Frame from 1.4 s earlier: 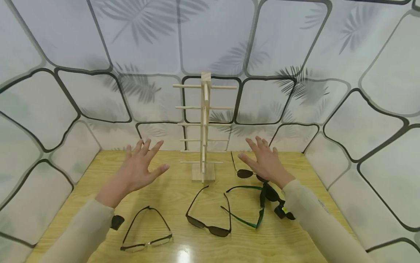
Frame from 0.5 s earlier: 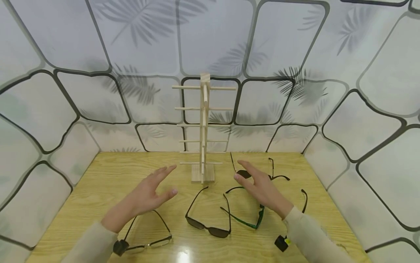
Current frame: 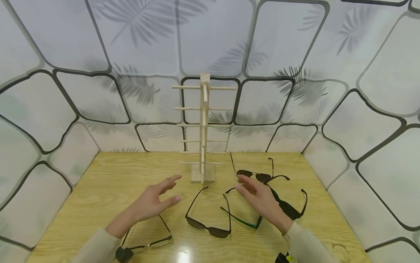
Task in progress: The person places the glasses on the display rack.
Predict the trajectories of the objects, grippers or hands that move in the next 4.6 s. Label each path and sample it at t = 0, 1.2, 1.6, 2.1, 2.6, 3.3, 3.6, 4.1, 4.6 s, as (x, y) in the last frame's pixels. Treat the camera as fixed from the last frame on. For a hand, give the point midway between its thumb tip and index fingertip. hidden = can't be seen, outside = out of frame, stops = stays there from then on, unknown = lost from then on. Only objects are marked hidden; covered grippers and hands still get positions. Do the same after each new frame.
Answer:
black sunglasses: (207, 228) (207, 228) (207, 228) (207, 228) (207, 228) (206, 218) (204, 210) (202, 199) (203, 190)
left hand: (181, 185) (190, 202) (194, 207) (194, 212) (193, 212) (189, 205) (186, 198) (183, 188) (184, 180)
right hand: (236, 181) (230, 216) (227, 220) (226, 222) (226, 221) (225, 206) (223, 198) (221, 186) (222, 177)

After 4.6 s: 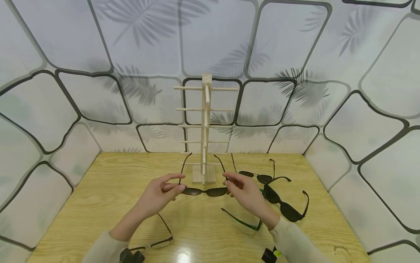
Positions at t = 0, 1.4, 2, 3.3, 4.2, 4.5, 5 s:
black sunglasses: (204, 191) (204, 175) (204, 171) stops
left hand: (185, 181) (187, 166) (187, 162) (186, 163) (172, 163) (156, 176) (144, 196)
right hand: (223, 178) (220, 166) (219, 162) (218, 159) (223, 159) (218, 168) (193, 195)

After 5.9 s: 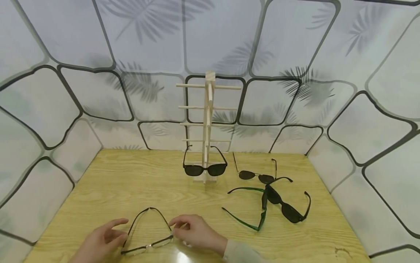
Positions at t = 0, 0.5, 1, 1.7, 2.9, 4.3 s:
clear-lens eyeglasses with thin black frame: (149, 245) (149, 245) (150, 243) (156, 226) (179, 195) (206, 168)
left hand: (130, 226) (130, 230) (132, 233) (134, 215) (155, 189) (181, 162)
right hand: (170, 228) (167, 231) (169, 229) (176, 210) (202, 182) (223, 163)

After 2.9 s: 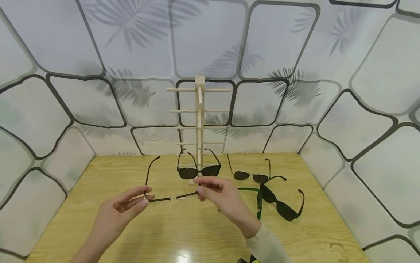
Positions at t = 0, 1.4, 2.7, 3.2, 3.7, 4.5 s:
clear-lens eyeglasses with thin black frame: (173, 198) (199, 170) (199, 163) stops
left hand: (149, 194) (175, 166) (180, 156) stops
right hand: (196, 185) (216, 165) (218, 156) stops

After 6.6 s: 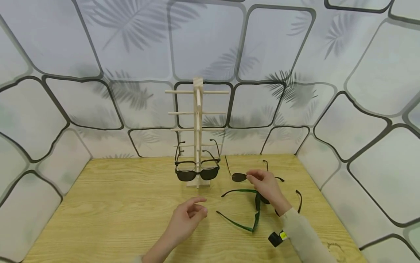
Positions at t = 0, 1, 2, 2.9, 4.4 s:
green-framed sunglasses: (258, 213) (258, 213) (251, 219) (243, 219) (228, 221)
left hand: (208, 204) (235, 226) (229, 221) (218, 214) (202, 213)
right hand: (247, 174) (244, 183) (241, 192) (240, 192) (236, 187)

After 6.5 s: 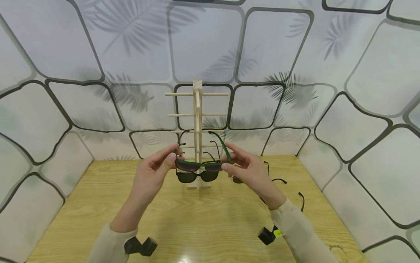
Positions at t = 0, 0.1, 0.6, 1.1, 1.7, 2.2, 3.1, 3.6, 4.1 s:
green-framed sunglasses: (203, 165) (202, 163) (201, 155) (200, 152) (199, 150) stops
left hand: (177, 150) (176, 148) (177, 142) (176, 138) (176, 138) stops
right hand: (224, 153) (223, 151) (222, 146) (221, 144) (220, 142) stops

